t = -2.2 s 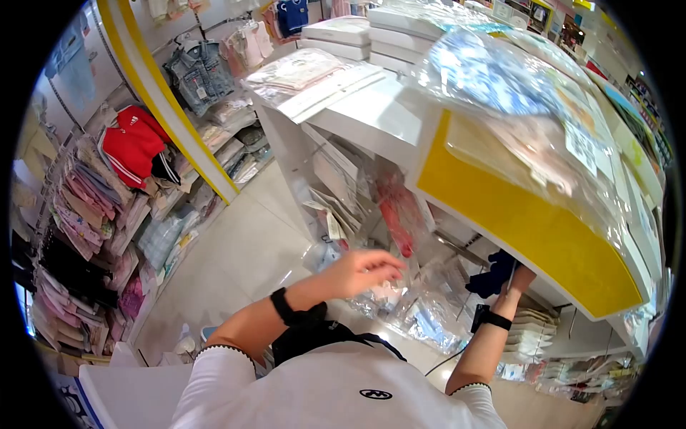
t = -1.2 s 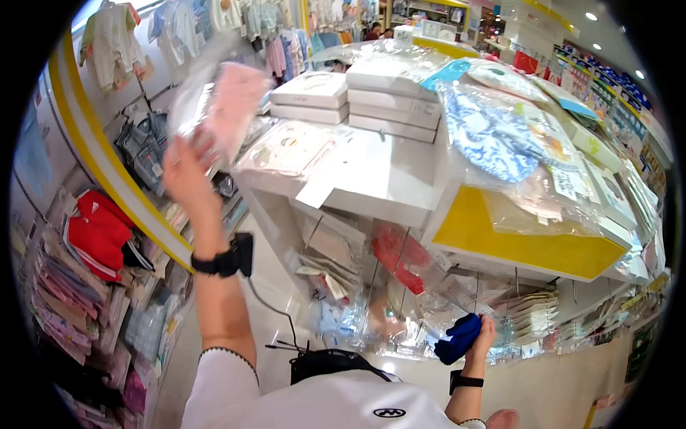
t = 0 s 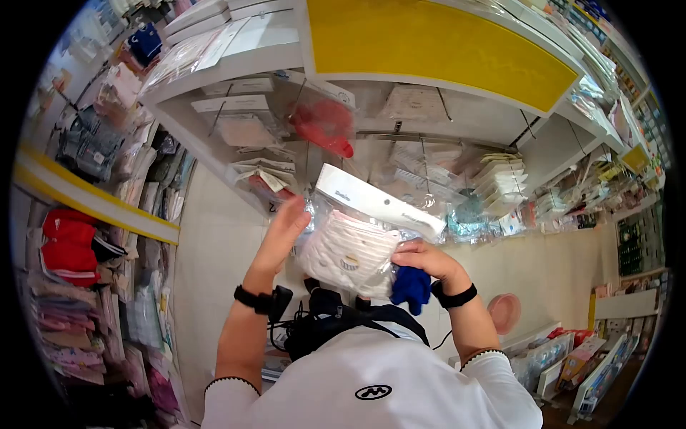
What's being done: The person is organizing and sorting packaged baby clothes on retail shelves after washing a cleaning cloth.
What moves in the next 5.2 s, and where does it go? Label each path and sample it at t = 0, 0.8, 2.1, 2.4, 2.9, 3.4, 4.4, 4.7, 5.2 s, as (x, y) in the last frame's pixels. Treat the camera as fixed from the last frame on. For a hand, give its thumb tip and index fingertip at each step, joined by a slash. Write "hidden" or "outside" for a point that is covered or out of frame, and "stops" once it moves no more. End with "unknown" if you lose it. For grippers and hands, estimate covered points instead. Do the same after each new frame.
dark blue cleaning cloth: (411, 287) (368, 233) (436, 261) (348, 227) (356, 283) (418, 248) (474, 165) (456, 140) (436, 128)
pink striped baby garment packet: (359, 240) (345, 202) (327, 228) (316, 272) (331, 257) (357, 215) (433, 140) (420, 121) (415, 115)
left hand: (309, 216)/(308, 203) (344, 211)/(362, 208) (314, 224)/(326, 202) (334, 263)/(355, 234) (315, 262)/(343, 226) (339, 207)/(362, 195) (412, 110)/(416, 112) (405, 98)/(394, 90) (285, 133)/(287, 120)
right hand: (394, 259)/(387, 259) (363, 253)/(378, 213) (464, 255)/(451, 238) (345, 232)/(359, 208) (368, 243)/(357, 242) (423, 229)/(434, 188) (473, 128)/(471, 132) (462, 106)/(458, 104) (457, 83)/(461, 78)

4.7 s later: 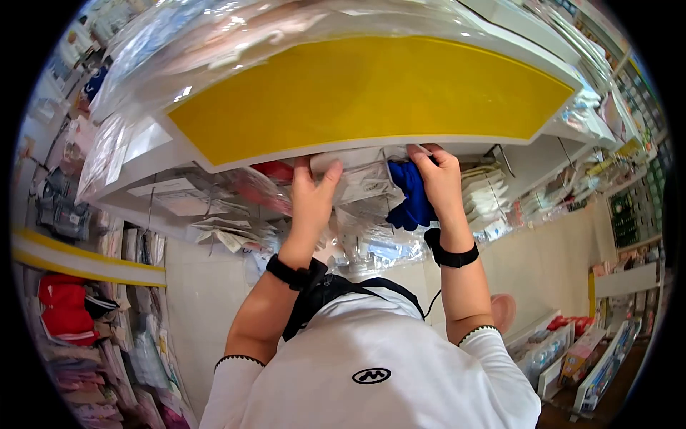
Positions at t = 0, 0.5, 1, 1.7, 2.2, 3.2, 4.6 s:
dark blue cleaning cloth: (409, 195) (390, 171) (404, 231) (234, 374) (274, 356) (291, 321) hidden
pink striped baby garment packet: (362, 178) (358, 171) (353, 163) stops
pink striped baby garment packet: (105, 156) (105, 156) (97, 157) (181, 314) (256, 265) (332, 305) (294, 338)
left hand: (335, 161)/(324, 146) (192, 261)/(192, 244) (89, 179)/(89, 171) (131, 284)/(138, 287) (276, 345)/(248, 285) (284, 311)/(311, 305) (257, 317)/(284, 306)
right hand: (414, 150)/(410, 146) (411, 111)/(416, 102) (415, 190)/(412, 190) (211, 366)/(198, 331) (250, 322)/(253, 298) (282, 333)/(287, 316) (364, 318)/(350, 306)

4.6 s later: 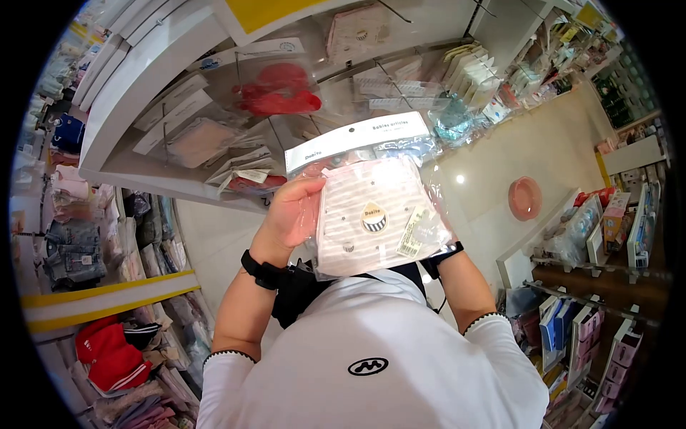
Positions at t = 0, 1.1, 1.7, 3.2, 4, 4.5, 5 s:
dark blue cleaning cloth: hidden (454, 188) (432, 205) (431, 67) (408, 41) stops
pink striped baby garment packet: (370, 198) (365, 204) (379, 210) (394, 42) (367, 36) (385, 50) (385, 50)
left hand: (325, 178)/(348, 159) (344, 211)/(356, 179) (360, 218)/(376, 193) (354, 34)/(362, 36) (301, 35)/(303, 34) (316, 36)/(307, 31) (330, 31)/(328, 31)
right hand: (421, 184)/(402, 179) (466, 180)/(459, 156) (437, 168)/(429, 167) (421, 38)/(422, 45) (403, 16)/(398, 12) (396, 16)/(392, 12) (404, 17)/(401, 16)

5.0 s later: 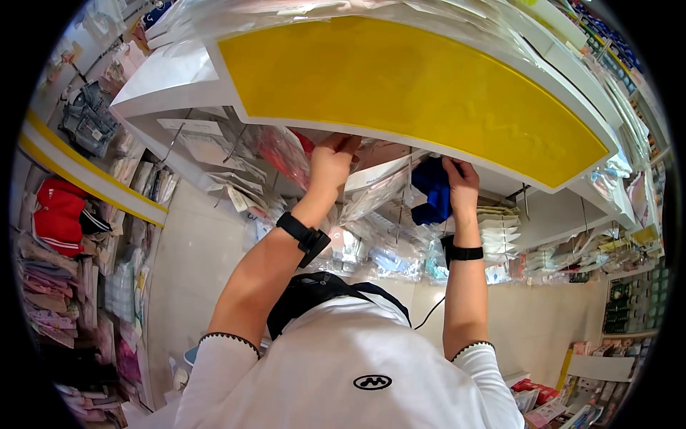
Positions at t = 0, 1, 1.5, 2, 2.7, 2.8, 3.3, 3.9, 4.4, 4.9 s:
dark blue cleaning cloth: (431, 191) (445, 255) (395, 294) (377, 350) (388, 355) (389, 354) (406, 362) (380, 326) (299, 285) (257, 303)
blue and white patterned bib packet: hidden outside outside outside outside outside outside (45, 116) (146, 271) (239, 271)
left hand: (355, 138)/(357, 134) (308, 181)/(318, 168) outside (236, 10)/outside outside outside outside unknown
right hand: (445, 160)/(444, 156) (474, 233)/(467, 227) (423, 287)/(415, 278) (400, 349)/(397, 335) (413, 349)/(406, 339) (415, 348)/(407, 339) (431, 359)/(424, 349) (413, 315)/(395, 302) (316, 262)/(305, 260) (258, 316)/(270, 286)

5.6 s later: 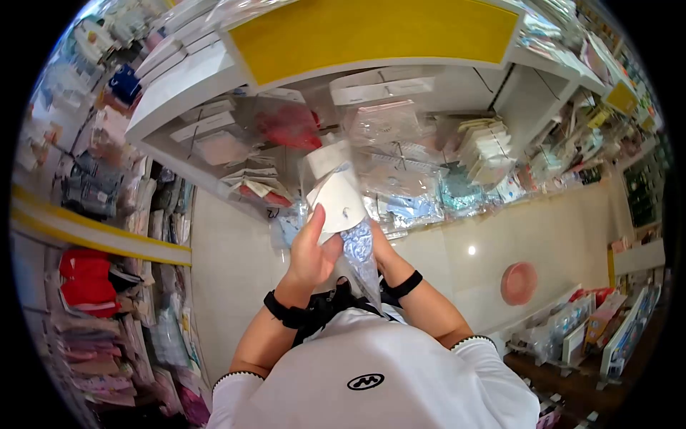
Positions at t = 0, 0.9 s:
blue and white patterned bib packet: (341, 209) (384, 209)
left hand: (318, 206)/(342, 193) (413, 255)/(419, 213)
right hand: (352, 216)/(344, 207) (427, 229)/(414, 220)

